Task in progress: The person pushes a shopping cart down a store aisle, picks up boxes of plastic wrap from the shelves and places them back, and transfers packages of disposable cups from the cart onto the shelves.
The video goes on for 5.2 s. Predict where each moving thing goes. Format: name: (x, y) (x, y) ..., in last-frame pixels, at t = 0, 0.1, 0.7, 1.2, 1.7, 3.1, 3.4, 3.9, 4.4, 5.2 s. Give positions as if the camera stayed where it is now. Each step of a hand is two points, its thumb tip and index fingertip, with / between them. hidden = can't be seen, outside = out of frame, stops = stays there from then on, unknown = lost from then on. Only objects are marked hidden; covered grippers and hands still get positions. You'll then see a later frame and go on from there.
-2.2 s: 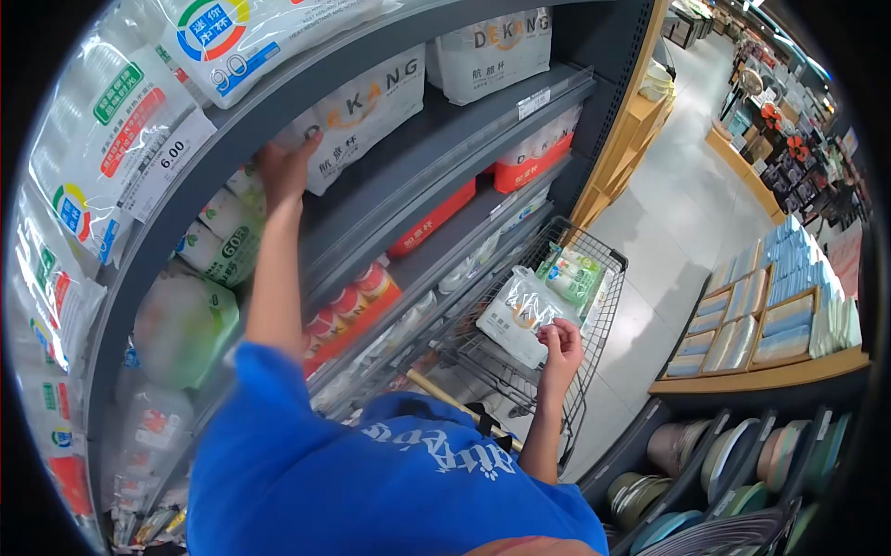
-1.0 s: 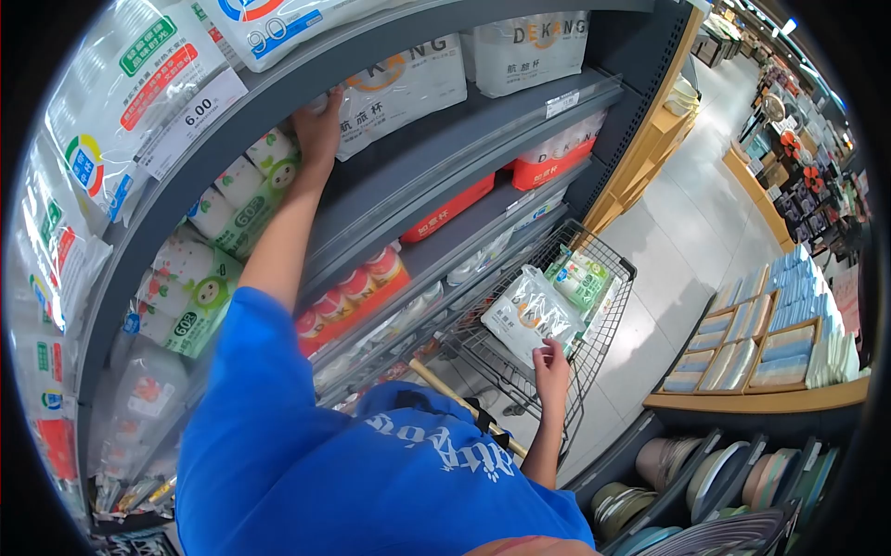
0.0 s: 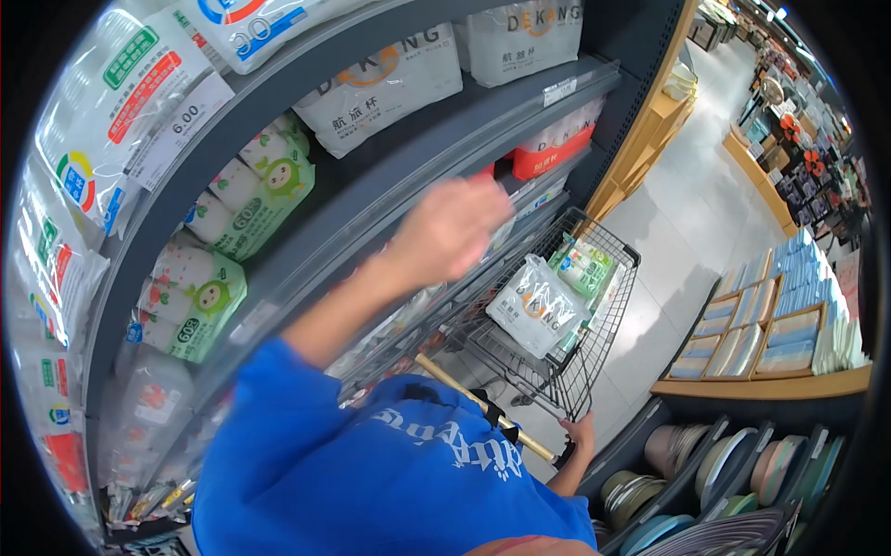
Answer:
wire shopping cart: (540, 331) (539, 334) (554, 337) (532, 339) (500, 356) (452, 389) (443, 393) (436, 412) (419, 431) (388, 449)
left hand: (482, 240)/(500, 199) (492, 303)/(514, 274) (449, 349)/(452, 339) (444, 348)/(447, 339) (427, 366)/(433, 359) (381, 380)/(391, 359) (373, 385)/(378, 370) (360, 400)/(363, 385) (342, 410)/(348, 395) (320, 423)/(325, 412)
right hand: (560, 422)/(590, 413) (560, 417)/(588, 413) (554, 442)/(576, 438) (555, 442)/(572, 443) (549, 463)/(556, 466) (487, 485)/(504, 488) (475, 491)/(493, 492) (462, 499)/(478, 502) (448, 511)/(455, 514) (418, 525)/(425, 527)

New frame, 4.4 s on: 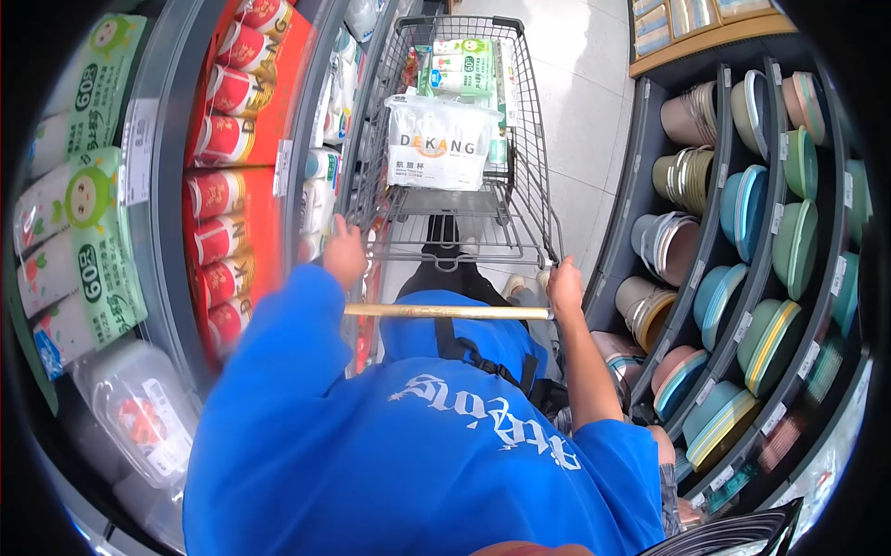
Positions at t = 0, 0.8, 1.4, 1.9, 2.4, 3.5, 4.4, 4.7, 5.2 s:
wire shopping cart: (451, 175) (440, 222) (425, 273) (417, 302) (409, 320) (412, 358) (407, 392) (405, 397) (403, 412)
left hand: (357, 253)/(349, 231) (350, 295)/(345, 277) (349, 338)/(343, 324) (351, 354)/(343, 340) (347, 365)/(342, 352) (357, 401)/(347, 387) (350, 424)/(346, 415) (351, 432)/(347, 422) (355, 441)/(349, 432)
right hand: (555, 270)/(564, 268) (539, 312)/(548, 310) (525, 350)/(534, 348) (516, 370)/(526, 365) (508, 382)/(518, 378) (498, 413)/(507, 409) (482, 437)/(489, 434) (478, 443)/(485, 440) (474, 452)/(481, 449)

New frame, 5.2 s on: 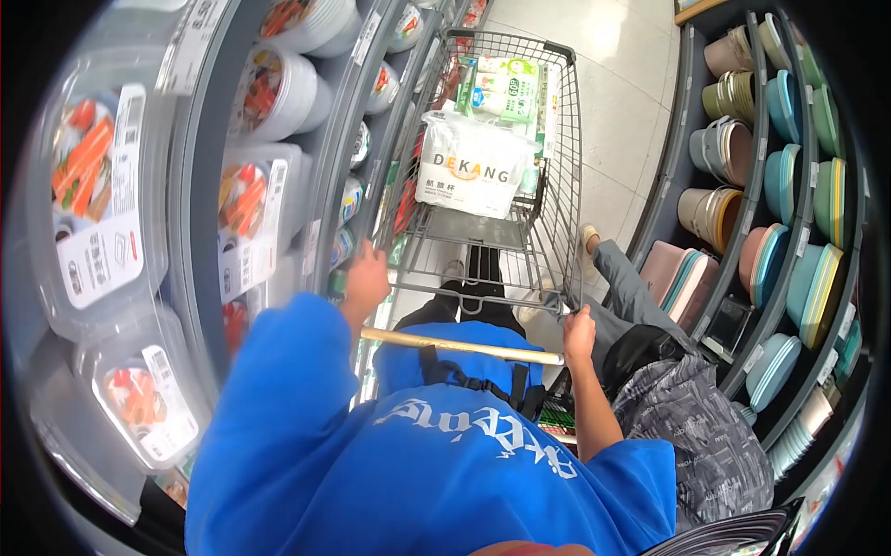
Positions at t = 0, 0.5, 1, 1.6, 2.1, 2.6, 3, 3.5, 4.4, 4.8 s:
wire shopping cart: (484, 200) (482, 235) (472, 251) (467, 263) (458, 262) (459, 258) (451, 271) (443, 280) stops
white and green plastic wrap box: (550, 114) (550, 114) (550, 114) (550, 114) (527, 179) (527, 165) (526, 231) (388, 472) (321, 456) (317, 457)
left hand: (379, 278)/(375, 256) (378, 312)/(376, 293) (374, 332)/(370, 318) (367, 350)/(364, 330) (367, 358)/(362, 337) (369, 349)/(365, 328) (366, 357)/(363, 340) (344, 481)/(296, 494) (291, 477)/(271, 459) (293, 478)/(292, 464)
right hand: (572, 314)/(581, 312) (566, 345)/(574, 347) (559, 360)/(565, 360) (543, 367)/(554, 349) (510, 224)/(525, 225) (519, 194)/(522, 201) (533, 272)/(545, 270) (487, 445)/(469, 437) (390, 436)/(387, 424) (362, 440)/(358, 423)

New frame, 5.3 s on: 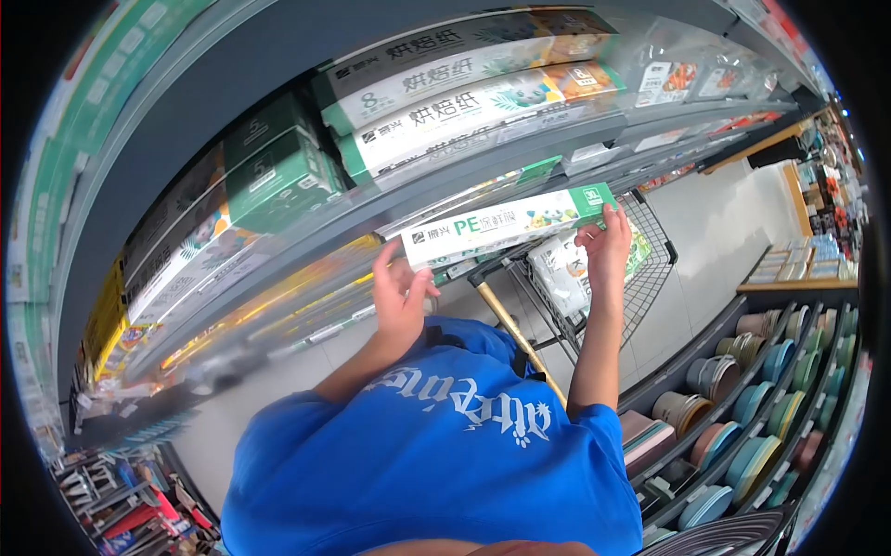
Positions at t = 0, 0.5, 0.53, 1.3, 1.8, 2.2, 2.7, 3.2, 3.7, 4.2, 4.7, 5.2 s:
white and green plastic wrap box: (508, 227) (475, 203) (475, 203) (477, 192) (471, 194) (472, 196) (471, 197) (472, 198) (467, 199) (465, 200) (473, 198) hidden
left hand: (425, 272)/(397, 239) (417, 276)/(373, 242) (418, 276)/(372, 240) (413, 257)/(363, 212) (410, 254)/(369, 214) (414, 257)/(363, 215) (429, 256)/(364, 217) (435, 263)/(369, 226) (440, 281)/(368, 235) (435, 275)/(365, 232) (432, 285)/(413, 250) (495, 298)/(500, 266)
right hand: (609, 204)/(599, 199) (572, 163)/(563, 154) (572, 162)/(562, 153) (580, 155)/(572, 144) (556, 146)/(558, 134) (557, 146)/(556, 140) (556, 148)/(555, 138) (555, 147)/(555, 140) (557, 153)/(561, 139) (557, 153)/(562, 143) (593, 207)/(608, 198) (582, 410)/(593, 418)

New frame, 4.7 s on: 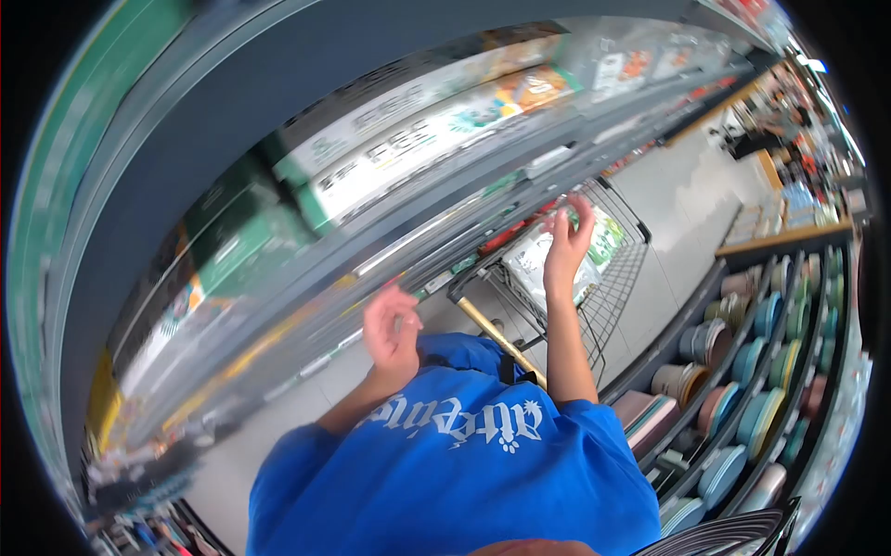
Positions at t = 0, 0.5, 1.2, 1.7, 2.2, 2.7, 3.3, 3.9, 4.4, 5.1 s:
wire shopping cart: (557, 278) (570, 277) (591, 285) (614, 270) (619, 257) (624, 244) (636, 230) (650, 218) (655, 213) (668, 200)
left hand: (411, 317)/(387, 285) (476, 313)/(476, 280) (496, 281)/(510, 253) (521, 258)/(523, 243) (532, 240)/(532, 228) (542, 234)/(542, 222) (562, 219)/(560, 212) (586, 209)/(584, 200) (595, 199)/(593, 191) (618, 181)/(615, 176)
right hand: (560, 211)/(573, 198) (580, 403)/(592, 408) (586, 392)/(593, 397) (610, 375)/(612, 376) (620, 354)/(623, 356) (624, 346)/(627, 350) (642, 330)/(644, 334) (658, 312)/(660, 317) (666, 304)/(668, 309) (684, 281)/(689, 284)

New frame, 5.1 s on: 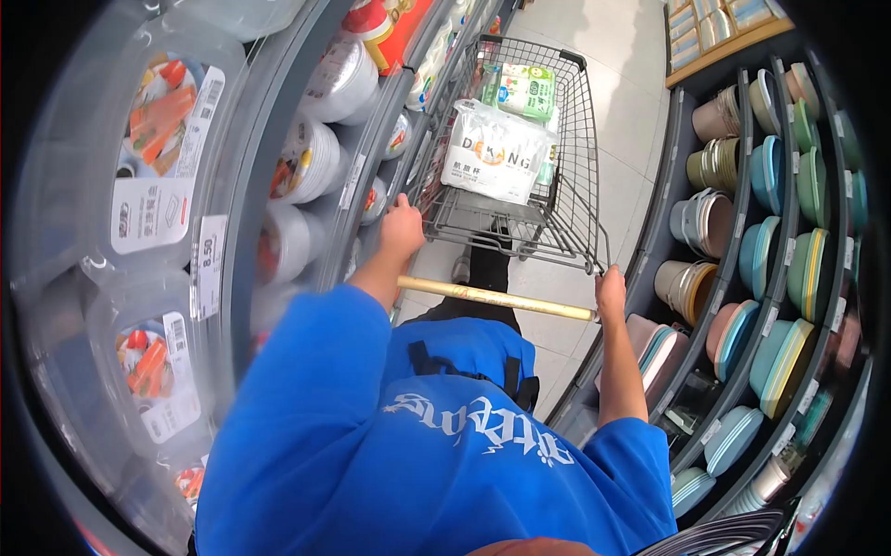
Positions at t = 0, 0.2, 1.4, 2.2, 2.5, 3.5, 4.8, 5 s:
wire shopping cart: (510, 181) (518, 165) (549, 86) (563, 61) (565, 50) (571, 19) outside outside
left hand: (413, 228)/(407, 218) (420, 214)/(414, 200) (463, 127)/(451, 112) (471, 87)/(467, 80) (476, 74)/(472, 68) (498, 35)/(493, 28) (515, 5)/(507, 1) (518, 0)/outside
right hand: (598, 278)/(609, 275) (606, 262)/(616, 259) (638, 179)/(641, 179) (646, 142)/(647, 145) (649, 129)/(650, 133) (655, 92)/(659, 96) (657, 61)/(664, 63) (658, 52)/(665, 55)

